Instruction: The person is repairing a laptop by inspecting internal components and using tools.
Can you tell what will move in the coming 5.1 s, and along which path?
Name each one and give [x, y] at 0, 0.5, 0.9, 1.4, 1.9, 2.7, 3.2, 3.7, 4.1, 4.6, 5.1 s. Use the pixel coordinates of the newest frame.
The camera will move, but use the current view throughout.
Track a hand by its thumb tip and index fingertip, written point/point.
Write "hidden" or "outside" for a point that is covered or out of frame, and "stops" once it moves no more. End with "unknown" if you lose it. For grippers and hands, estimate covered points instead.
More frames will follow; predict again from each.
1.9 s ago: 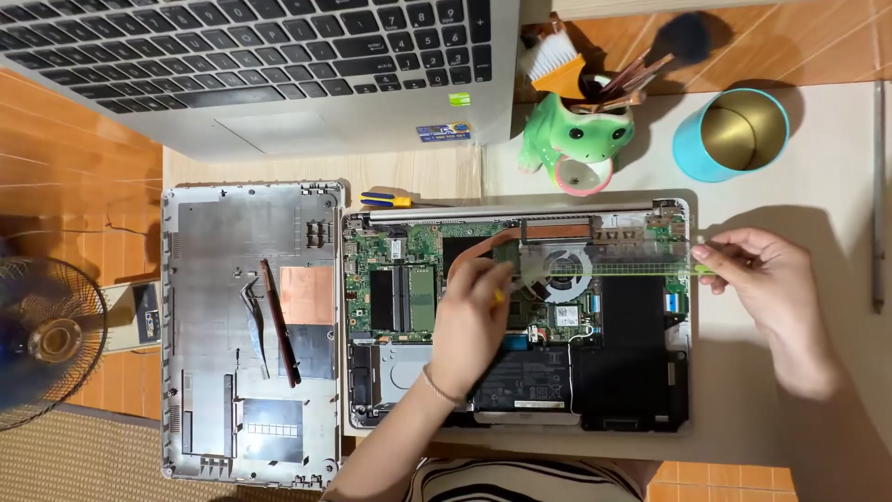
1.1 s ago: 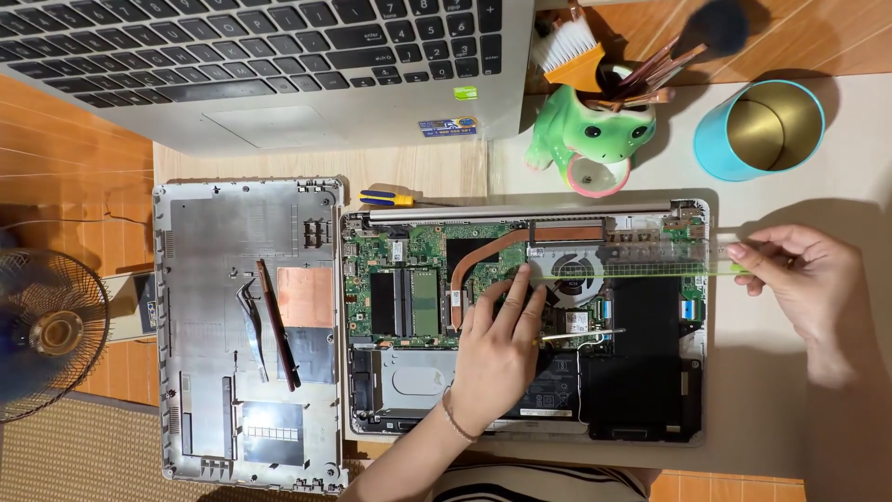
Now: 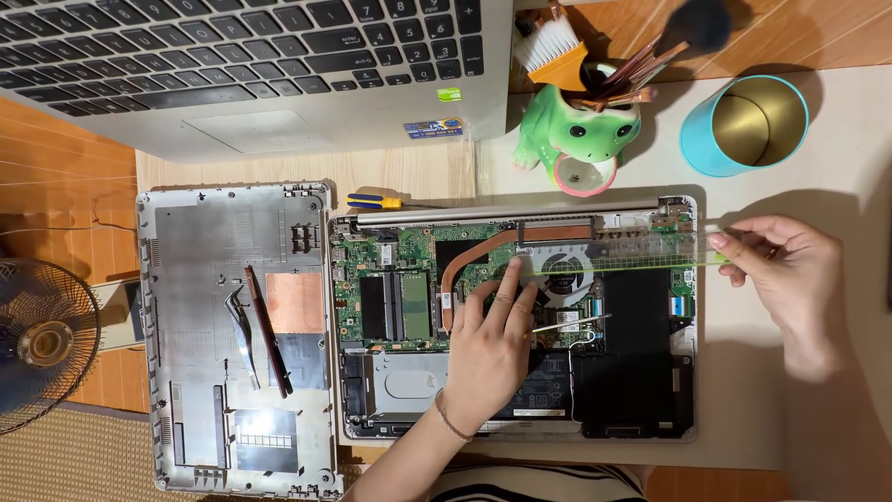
clear ruler with green edge: [624, 252] [627, 252] [629, 251] [678, 348] [653, 382] [572, 370] [570, 368] [574, 372] [573, 376] [870, 205] [844, 188]
yellow and red screwdriver: [538, 330] [542, 334] [531, 340] [532, 421] [522, 429] [507, 441] [505, 438] [506, 440] [516, 422] [443, 428] [464, 430]
left hand: [523, 319]/[529, 282] [533, 323]/[529, 277] [541, 345]/[533, 331] [554, 404]/[562, 388] [569, 467]/[598, 433] [483, 438]/[509, 397] [483, 437]/[507, 395] [486, 439]/[505, 398] [494, 450]/[512, 422] [462, 410]/[475, 390] [482, 415]/[496, 404]
right hand: [721, 239]/[729, 234] [721, 239]/[731, 234] [731, 241]/[740, 237] [784, 344]/[789, 345] [765, 369]/[768, 365] [660, 373]/[680, 350] [660, 373]/[687, 345] [659, 380]/[682, 354] [676, 386]/[698, 359] outside [842, 277]/[859, 282]

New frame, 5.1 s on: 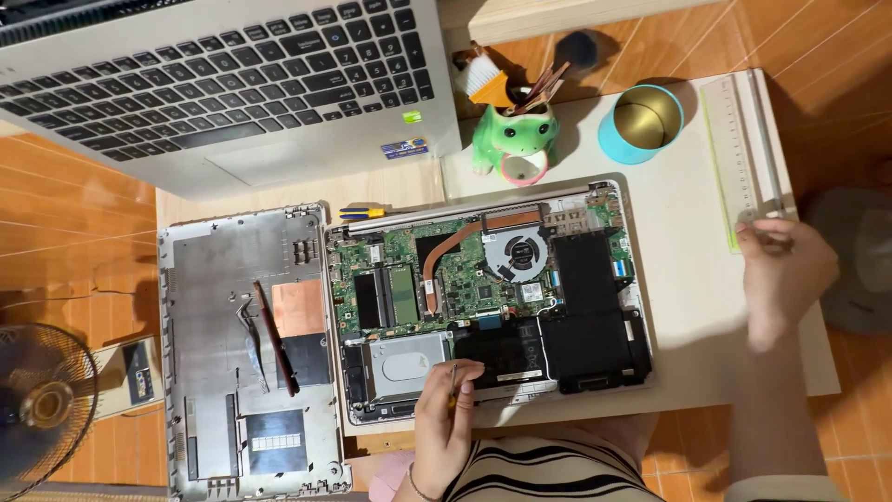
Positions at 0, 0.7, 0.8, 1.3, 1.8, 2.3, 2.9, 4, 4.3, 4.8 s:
yellow and red screwdriver: [452, 396] [439, 363] [431, 338] [429, 331] [423, 342] [454, 303] [493, 194] [487, 192] [484, 195] [442, 246]
left hand: [466, 381]/[476, 369] [456, 365]/[441, 321] [448, 350]/[436, 306] [436, 348]/[436, 302] [434, 353]/[427, 312] [457, 320]/[445, 299] [497, 197]/[485, 204] [493, 198]/[482, 191] [489, 205]/[477, 194] [439, 254]/[434, 250]
right hand: [742, 232]/[756, 233] [619, 232]/[629, 223] [566, 241]/[559, 225] [628, 158]/[701, 98] [531, 154]/[543, 107] [526, 159]/[533, 132] [530, 160]/[530, 129] [526, 160]/[530, 132] [525, 157]/[529, 129] [544, 134]/[534, 111]

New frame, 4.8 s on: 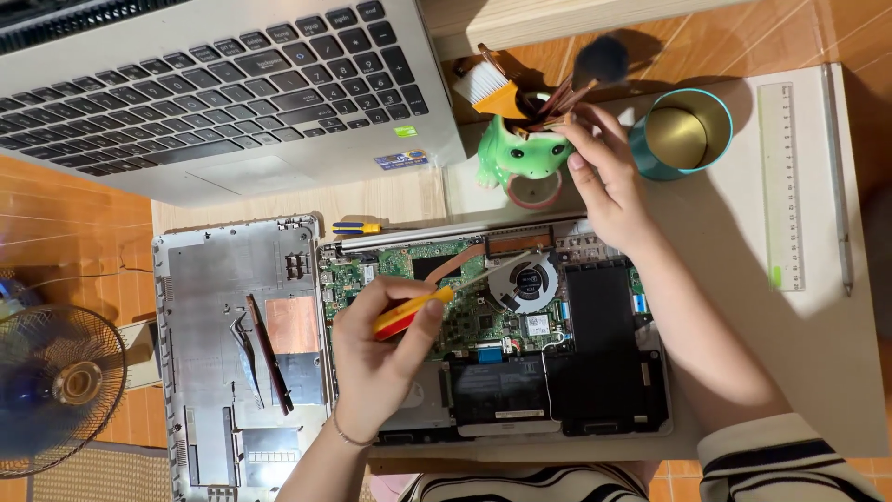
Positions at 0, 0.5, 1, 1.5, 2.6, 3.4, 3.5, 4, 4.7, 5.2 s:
yellow and red screwdriver: [440, 296] [450, 330] [480, 236] [475, 237] [492, 236] [499, 226] [499, 229] [482, 280] [483, 348] [536, 320]
green frog holder with brushes: [523, 155] [531, 153] [531, 153] [531, 153] [525, 155] [522, 156] [523, 156] [527, 160] [541, 161] [541, 161]
left hand: [436, 306]/[431, 298] [440, 339]/[437, 328] [483, 242]/[471, 238] [477, 245]/[465, 239] [496, 245]/[483, 238] [503, 233]/[490, 235] [502, 239]/[489, 235] [485, 291]/[474, 276] [463, 347]/[471, 342] [528, 321]/[525, 317]
right hand: [571, 158]/[562, 128] [613, 271]/[594, 253] [593, 216]/[584, 202] [589, 213]/[580, 200] [558, 204]/[577, 131] [565, 201]/[572, 138] [564, 201]/[572, 138] [557, 194]/[581, 136] [675, 260]/[666, 238] [668, 268]/[667, 256]

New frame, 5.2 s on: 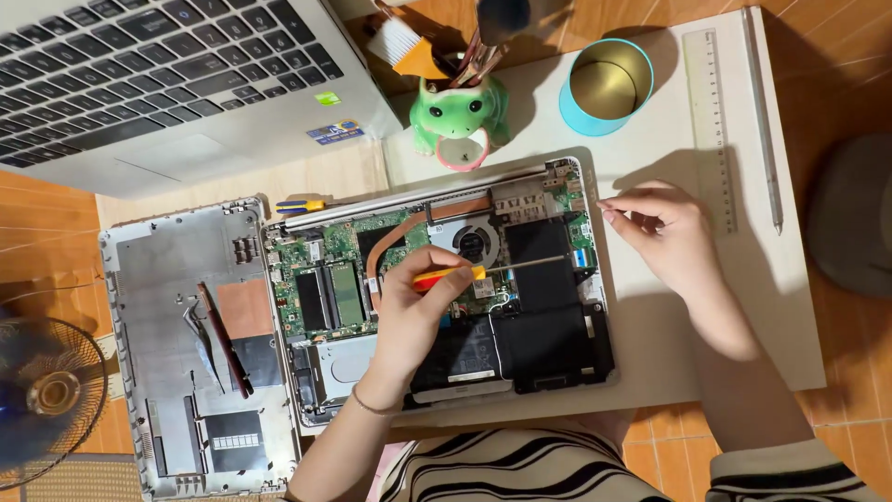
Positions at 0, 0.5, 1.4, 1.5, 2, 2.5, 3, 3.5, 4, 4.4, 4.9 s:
yellow and red screwdriver: [475, 273] [472, 270] [474, 270] [475, 271] [481, 264] [497, 241] [518, 231] [521, 229] [519, 230] [502, 210] [543, 216]
left hand: [466, 275]/[465, 272] [464, 272]/[462, 270] [468, 273]/[466, 271] [469, 272]/[466, 272] [473, 266]/[470, 264] [491, 245]/[487, 242] [512, 231]/[508, 232] [515, 231]/[510, 228] [514, 231]/[507, 229] [501, 218]/[489, 205] [568, 208]/[545, 210]
right hand: [609, 212]/[607, 200] [569, 266]/[561, 243] [560, 258]/[558, 246] [560, 259]/[558, 247] [589, 235]/[587, 221] [602, 223]/[603, 203] [604, 223]/[602, 207] [594, 217]/[600, 205] [590, 217]/[601, 210] [587, 214]/[593, 204] [603, 227]/[612, 212]

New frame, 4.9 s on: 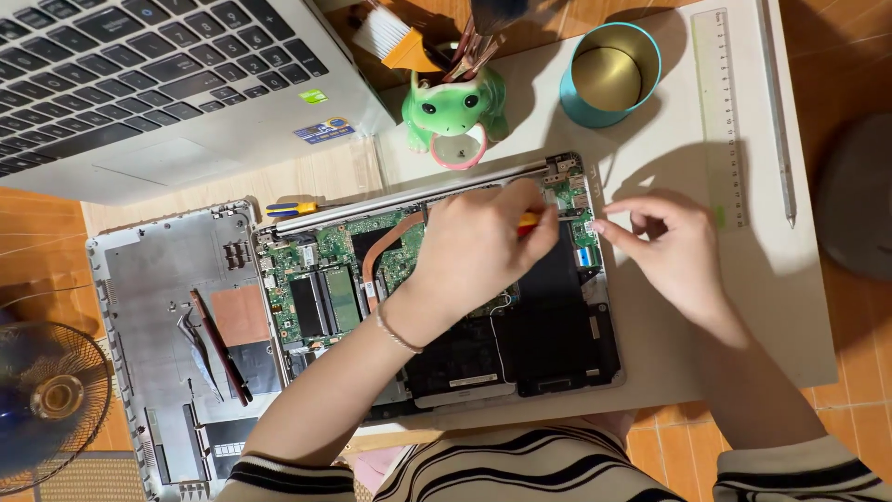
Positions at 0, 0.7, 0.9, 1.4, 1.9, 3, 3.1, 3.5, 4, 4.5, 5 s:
yellow and red screwdriver: [530, 220] [559, 215] [562, 211] hidden hidden hidden hidden hidden hidden hidden hidden
left hand: [556, 212]/[532, 214] [576, 205]/[551, 212] [576, 203]/[551, 209] [654, 236]/[645, 230] [637, 232]/[646, 231] [658, 235]/[685, 208] [645, 214]/[658, 197] [655, 211]/[657, 175] [646, 193]/[639, 190] [629, 217]/[626, 223] [619, 237]/[630, 233]
right hand: [596, 227]/[605, 211] [568, 247]/[617, 231] [569, 251]/[617, 237] [591, 235]/[603, 213] [584, 233]/[609, 199] [589, 227]/[612, 188] [582, 231]/[612, 189] [580, 227]/[606, 195] [564, 258]/[590, 226] [530, 284]/[540, 273] [519, 287]/[532, 269]

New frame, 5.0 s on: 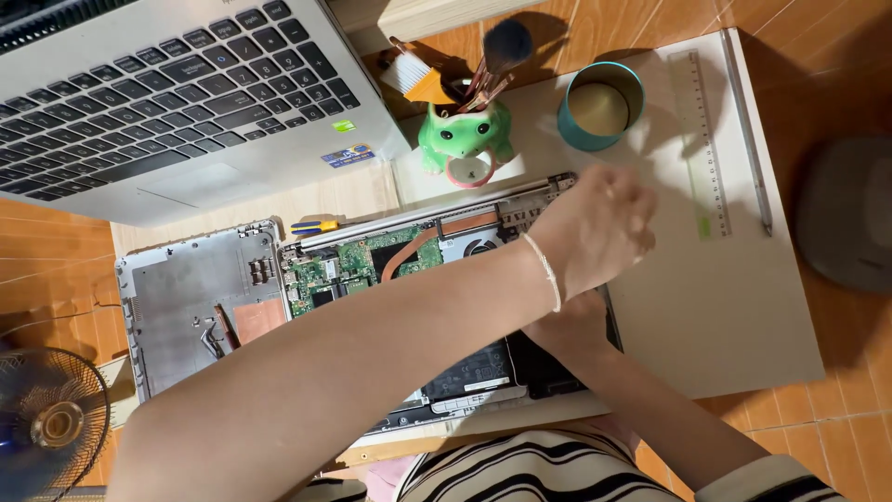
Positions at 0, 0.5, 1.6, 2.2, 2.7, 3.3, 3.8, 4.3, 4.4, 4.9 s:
yellow and red screwdriver: hidden hidden hidden [423, 375] [441, 411] [442, 412] [439, 416] [446, 414] [449, 414] hidden
left hand: [603, 239]/[613, 236] [611, 261]/[625, 251] [534, 277]/[542, 252] [413, 399]/[421, 379] [434, 426]/[437, 415] [434, 425]/[437, 414] [433, 425]/[439, 414] [436, 434]/[447, 417] [436, 437]/[449, 418] [494, 455]/[494, 441]
right hand: [515, 290]/[526, 273] [518, 298]/[528, 282] [571, 292]/[575, 270] [582, 376]/[576, 366] [517, 420]/[531, 391] [517, 421]/[530, 391] [517, 422]/[527, 394] [518, 423]/[520, 396] [518, 423]/[520, 396] [525, 428]/[525, 398]

